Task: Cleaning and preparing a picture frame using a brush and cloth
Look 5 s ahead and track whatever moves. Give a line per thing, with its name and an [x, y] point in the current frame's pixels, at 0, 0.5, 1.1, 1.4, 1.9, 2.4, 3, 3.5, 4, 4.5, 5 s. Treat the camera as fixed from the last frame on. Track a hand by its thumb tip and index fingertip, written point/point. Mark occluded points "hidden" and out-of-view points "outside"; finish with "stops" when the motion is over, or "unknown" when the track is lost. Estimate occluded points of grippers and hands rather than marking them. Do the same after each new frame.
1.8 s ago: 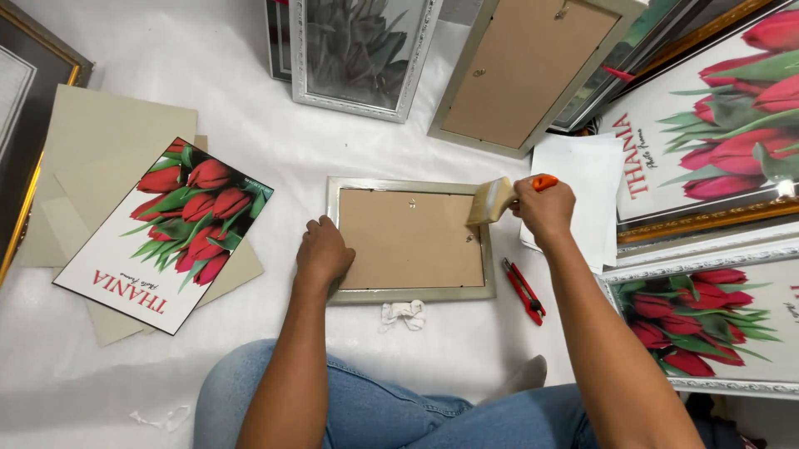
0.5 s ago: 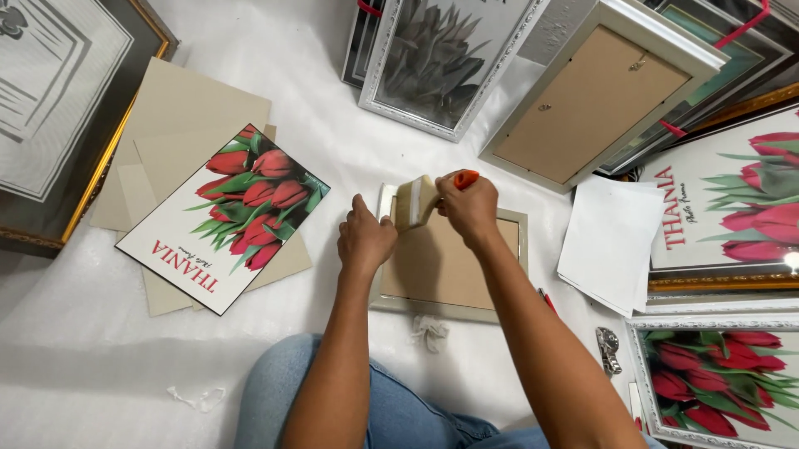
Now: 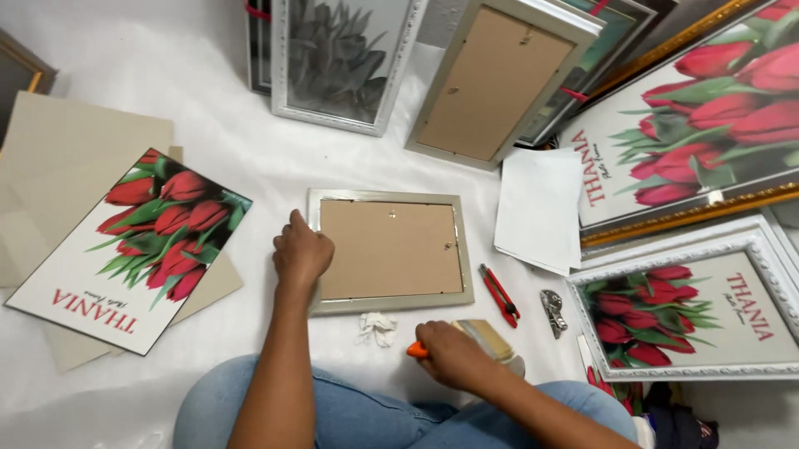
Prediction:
red utility knife: [499, 296] [515, 290] [517, 269] [508, 274] [523, 244] [524, 230] [485, 221] [462, 248] [464, 258] [471, 253] [486, 228]
left hand: [317, 238]/[297, 219] [330, 245]/[307, 237] [337, 242]/[311, 244] [333, 241]/[310, 244] [376, 270]/[349, 266] [414, 369]/[395, 366] [396, 242]/[384, 225] [429, 239]/[425, 237] [433, 241]/[429, 242] [432, 237]/[431, 241] [431, 250]/[419, 233]
right hand: [417, 355]/[424, 347] [510, 287]/[516, 275] [492, 255]/[489, 265] [477, 261]/[474, 270] [500, 226]/[488, 228] [511, 250]/[490, 209] [476, 227]/[465, 246] [444, 245]/[433, 257] [441, 250]/[432, 249] [441, 247]/[429, 243] [466, 235]/[459, 232]

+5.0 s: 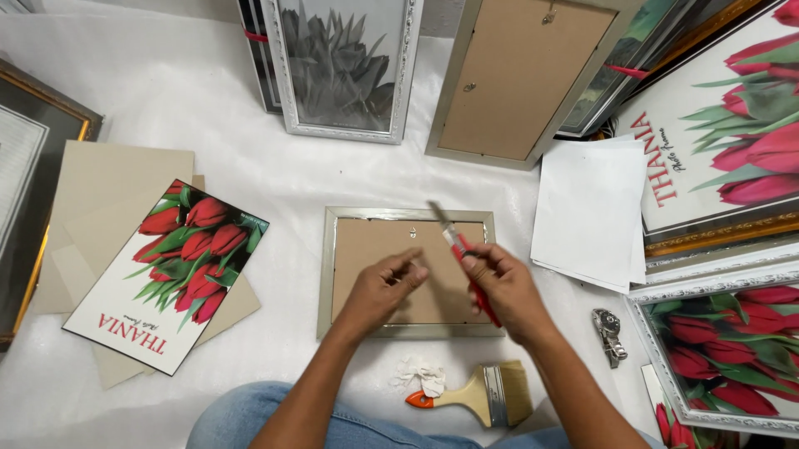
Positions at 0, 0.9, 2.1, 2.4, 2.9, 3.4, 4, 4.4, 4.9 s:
red utility knife: [467, 263] [501, 263] [383, 283] [359, 267] [364, 331] [376, 315] [418, 316] [488, 318] [482, 273]
left hand: [427, 278]/[420, 257] [356, 248]/[335, 238] [313, 238]/[292, 225] [308, 239]/[291, 225] [313, 239]/[301, 222] [330, 257]/[319, 237] [339, 272]/[327, 251] stops
right hand: [469, 260]/[465, 254] [500, 270]/[507, 255] [374, 292]/[386, 265] [348, 277]/[361, 252] [359, 332]/[371, 309] [399, 322]/[379, 308] [439, 315]/[417, 314] [514, 316]/[490, 313] [510, 279]/[486, 268]

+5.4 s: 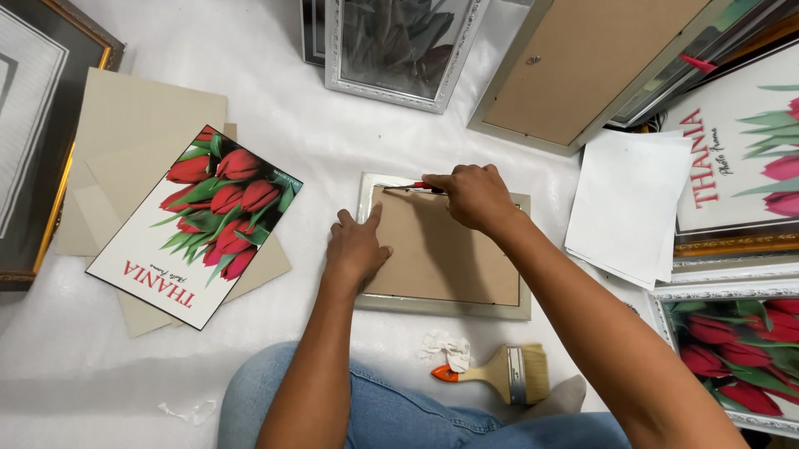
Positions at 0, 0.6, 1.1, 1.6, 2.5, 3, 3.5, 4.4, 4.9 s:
red utility knife: [429, 188] [535, 201] [569, 250] [546, 247] [510, 274] [500, 265] [505, 269] [503, 268] [563, 241]
left hand: [389, 247]/[376, 209] [390, 247]/[376, 209] [388, 242]/[359, 202] [393, 240]/[360, 202] [503, 267]/[501, 256] [484, 258]/[489, 251] [489, 260]/[496, 254] [493, 254]/[497, 245] [390, 226]/[371, 205]
right hand: [452, 201]/[426, 182] [562, 210]/[533, 197] [573, 247]/[564, 253] [546, 235]/[546, 237] [503, 264]/[500, 258] [499, 260]/[494, 252] [500, 265]/[497, 258] [500, 270]/[493, 251] [544, 251]/[558, 244]

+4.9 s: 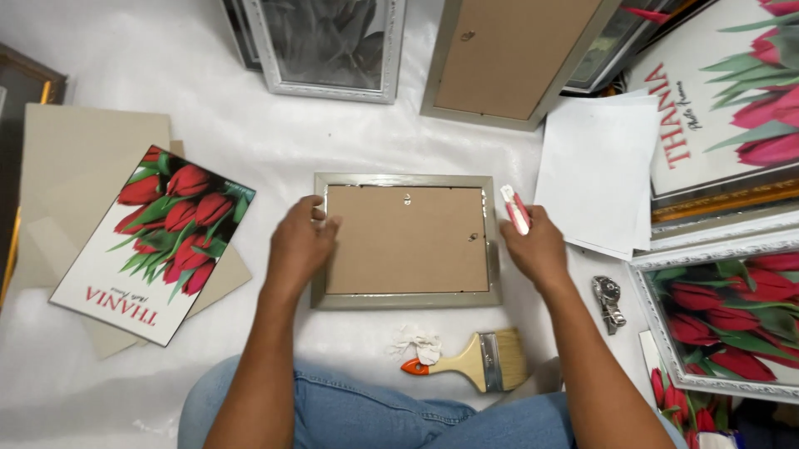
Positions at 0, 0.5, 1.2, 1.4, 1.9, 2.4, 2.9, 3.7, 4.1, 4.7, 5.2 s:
red utility knife: [518, 215] [522, 231] [528, 254] stops
left hand: [338, 223]/[319, 204] [321, 240]/[297, 230] [327, 250]/[310, 244] [326, 249]/[308, 241] [325, 248]/[307, 241] [359, 304]/[347, 278] [355, 300]/[359, 280] [357, 244]/[355, 214] [366, 201]/[360, 176] [365, 193]/[360, 179] [365, 191]/[361, 182]
right hand: [503, 226]/[520, 217] [482, 237]/[497, 235] [483, 242]/[496, 243] [486, 245]/[496, 247] [487, 244]/[496, 244] [463, 305]/[463, 283] [466, 303]/[463, 287] [463, 246]/[467, 230] [453, 196]/[459, 175] [451, 193]/[454, 182] [452, 193]/[452, 182]

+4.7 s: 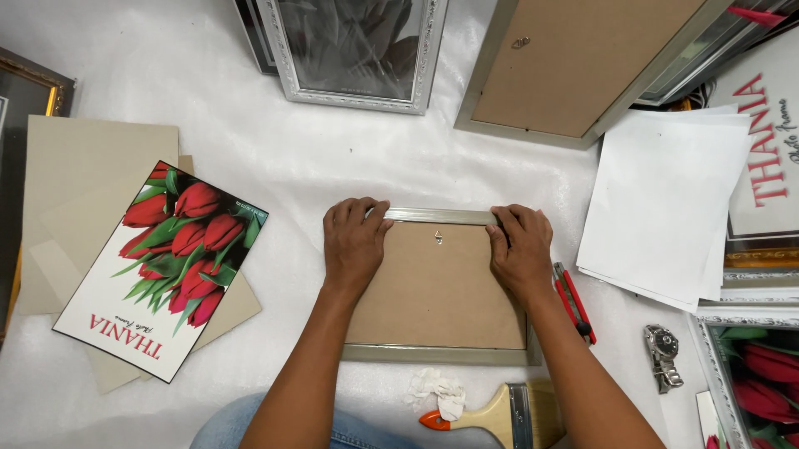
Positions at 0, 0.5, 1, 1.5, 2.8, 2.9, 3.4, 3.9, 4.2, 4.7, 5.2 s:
red utility knife: [573, 303] [573, 303] [573, 303] [580, 336] [574, 299] [577, 299] [577, 292] [568, 289] [576, 292] [584, 299] [566, 297]
left hand: [392, 220]/[388, 202] [392, 218]/[388, 205] [373, 207]/[363, 183] [276, 215]/[279, 198] [354, 252]/[345, 238] [356, 252]/[346, 238] [346, 258]/[324, 237] [342, 271]/[332, 258] [341, 271]/[331, 259] [357, 263]/[333, 241] [328, 221]/[340, 234]
right hand: [488, 224]/[492, 210] [489, 223]/[490, 210] [579, 260]/[582, 253] [569, 290]/[574, 279] [544, 288]/[553, 289] [541, 285]/[546, 286] [526, 284]/[538, 281] [520, 281]/[535, 286] [525, 279]/[542, 280] [531, 289]/[545, 288] [524, 303]/[548, 282]

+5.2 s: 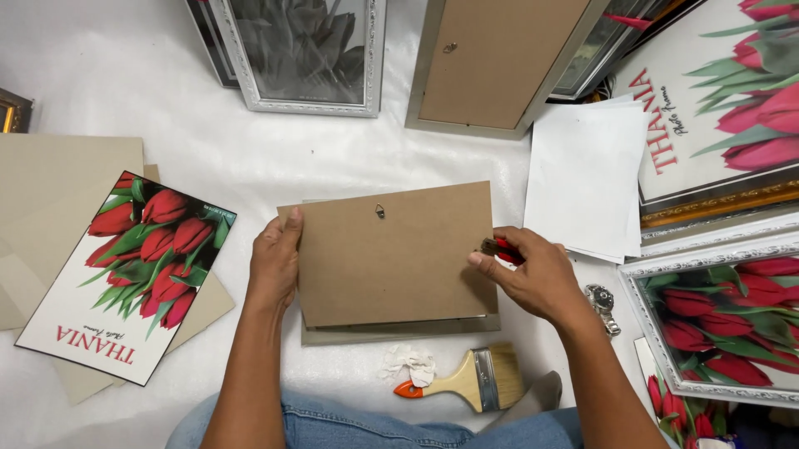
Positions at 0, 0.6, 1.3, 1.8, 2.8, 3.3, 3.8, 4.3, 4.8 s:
red utility knife: [509, 252] [513, 248] [475, 276] [474, 259] [307, 296] [484, 260] [480, 254] [472, 253] [470, 272]
brown backing board: [391, 256] [373, 210] [421, 170] [422, 172] [191, 196] stops
left hand: [295, 207]/[307, 223] [258, 207]/[273, 217] [285, 210]/[308, 201] [283, 196]/[238, 187] [230, 195]/[216, 173] [356, 244]/[339, 217] [341, 247]/[326, 221] [344, 244]/[339, 231] [376, 305]/[361, 285]
right hand: [473, 257]/[494, 243] [476, 238]/[481, 251] [465, 225]/[474, 246] [465, 211]/[475, 234] [295, 277]/[304, 268] [476, 270]/[481, 253] [471, 261]/[481, 231] [464, 260]/[470, 237] [452, 288]/[467, 271]

